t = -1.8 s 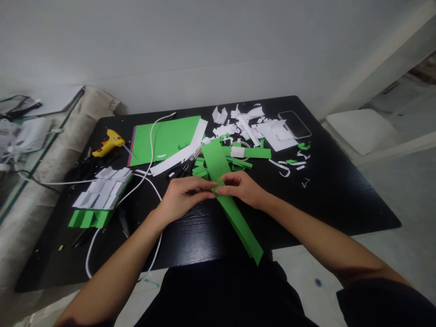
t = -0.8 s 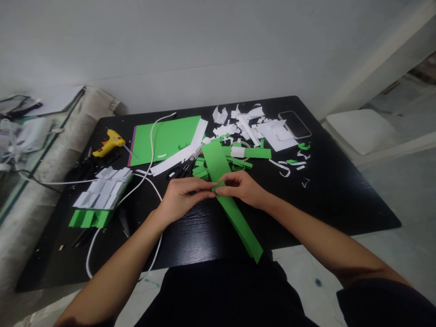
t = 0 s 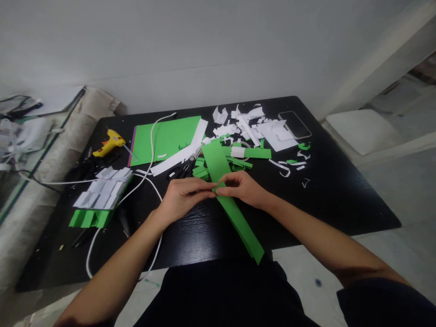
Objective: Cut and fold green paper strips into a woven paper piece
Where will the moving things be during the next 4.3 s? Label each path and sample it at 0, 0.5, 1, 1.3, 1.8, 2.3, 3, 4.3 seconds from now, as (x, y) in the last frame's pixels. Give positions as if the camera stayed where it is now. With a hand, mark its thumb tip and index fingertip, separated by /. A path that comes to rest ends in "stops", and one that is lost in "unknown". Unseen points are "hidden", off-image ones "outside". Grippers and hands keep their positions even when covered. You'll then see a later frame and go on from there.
long folded green paper strip: (239, 222) (239, 222) (239, 221) (239, 222) (240, 223) (235, 217) (235, 217) (226, 211)
left hand: (216, 193)/(219, 187) (215, 194)/(218, 188) (215, 194)/(219, 188) (206, 182)/(209, 186) (212, 187)/(209, 196) (210, 184)/(206, 193) (211, 184)/(209, 189) (213, 199)/(213, 205)
right hand: (215, 196)/(215, 191) (214, 196)/(215, 191) (214, 195)/(215, 191) (213, 194)/(216, 190) (213, 190)/(217, 193) (213, 182)/(217, 190) (209, 193)/(211, 198) (214, 205)/(216, 209)

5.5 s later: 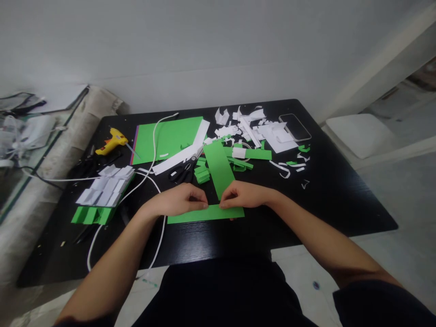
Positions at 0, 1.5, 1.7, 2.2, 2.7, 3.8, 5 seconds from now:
long folded green paper strip: (206, 213) (195, 218) (195, 218) (195, 221) (195, 224) (208, 201) (214, 192)
left hand: (208, 207)/(205, 213) (218, 192)/(211, 200) (217, 191)/(210, 200) (217, 189)/(213, 196) (218, 189)/(215, 194) (216, 187)/(212, 193) (217, 186)/(212, 192)
right hand: (219, 208)/(223, 213) (216, 194)/(226, 199) (216, 194)/(225, 199) (215, 198)/(225, 203) (214, 197)/(225, 202) (222, 172)/(230, 179) (216, 184)/(225, 192)

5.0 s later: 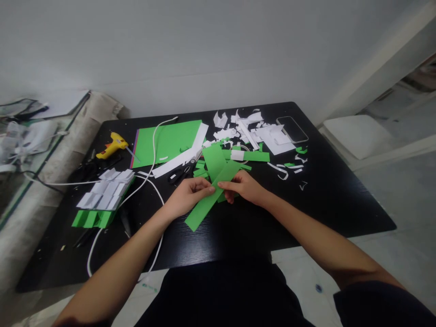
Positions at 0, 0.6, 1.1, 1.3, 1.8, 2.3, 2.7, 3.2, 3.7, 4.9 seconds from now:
long folded green paper strip: (213, 194) (213, 217) (213, 219) (212, 220) (212, 221) (212, 215) (213, 207) (211, 201) (209, 202) (214, 191)
left hand: (216, 189)/(211, 194) (216, 187)/(214, 189) (215, 184)/(211, 190) (214, 182)/(212, 190) (211, 179)/(209, 186) (215, 181)/(211, 189) stops
right hand: (215, 187)/(224, 194) (211, 193)/(224, 201) (216, 190)/(228, 196) (217, 189)/(226, 197) (215, 191)/(223, 198) (215, 185)/(225, 191) (217, 180)/(226, 188) (219, 176)/(228, 185) (215, 184)/(224, 192) (222, 174)/(231, 185)

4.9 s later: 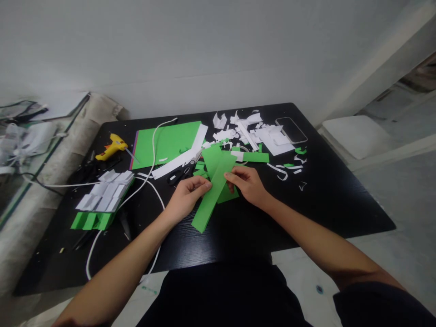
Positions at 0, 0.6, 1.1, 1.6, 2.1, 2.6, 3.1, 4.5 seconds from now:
long folded green paper strip: (214, 192) (221, 187) (232, 170) (198, 175) (222, 212) (213, 203) (201, 187) (205, 191)
left hand: (213, 183)/(211, 190) (216, 187)/(213, 193) (208, 181)/(206, 186) (177, 160)/(175, 166) (212, 181)/(205, 186) (205, 180)/(199, 187) (204, 178)/(202, 187) (215, 189)/(212, 195)
right hand: (222, 175)/(231, 186) (218, 177)/(224, 181) (233, 159)/(239, 165) (225, 181)/(225, 172) (214, 195)/(217, 196) (215, 196)/(217, 198) (216, 194)/(218, 196) (215, 194)/(218, 193)

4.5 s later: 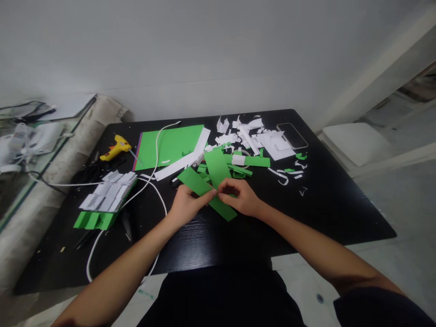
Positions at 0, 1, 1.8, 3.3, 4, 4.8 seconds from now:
long folded green paper strip: (207, 193) (199, 185) (203, 189) (230, 208) (232, 208) (232, 212)
left hand: (217, 192)/(214, 198) (215, 187)/(211, 192) (182, 166)/(180, 167) (194, 190)/(194, 191) (198, 195)/(198, 198) (214, 200)/(214, 202)
right hand: (217, 197)/(220, 196) (215, 193)/(216, 197) (218, 194)/(221, 197) (222, 203)/(224, 205) (223, 203)/(225, 204) (217, 202)/(219, 202)

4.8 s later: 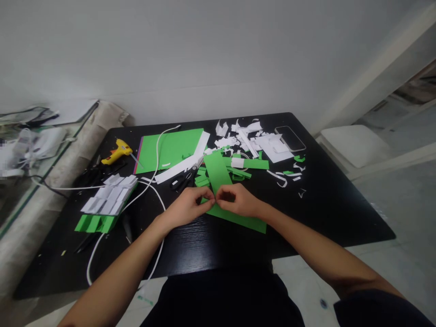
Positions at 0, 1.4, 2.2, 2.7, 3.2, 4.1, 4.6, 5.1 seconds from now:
long folded green paper strip: (232, 214) (226, 213) (223, 203) (225, 206) (226, 200) (222, 197) (216, 195) (214, 196)
left hand: (214, 202)/(213, 205) (210, 196)/(207, 200) (197, 183)/(199, 173) (208, 195)/(210, 176) (208, 192)/(208, 175) (207, 196)/(207, 179) (205, 188)/(202, 189) (202, 181)/(198, 175)
right hand: (216, 205)/(218, 204) (216, 210)/(220, 209) (217, 194)/(222, 197) (214, 194)/(216, 197) (211, 209)/(210, 189) (214, 202)/(219, 189) (213, 202)/(218, 197) (214, 197)/(214, 191)

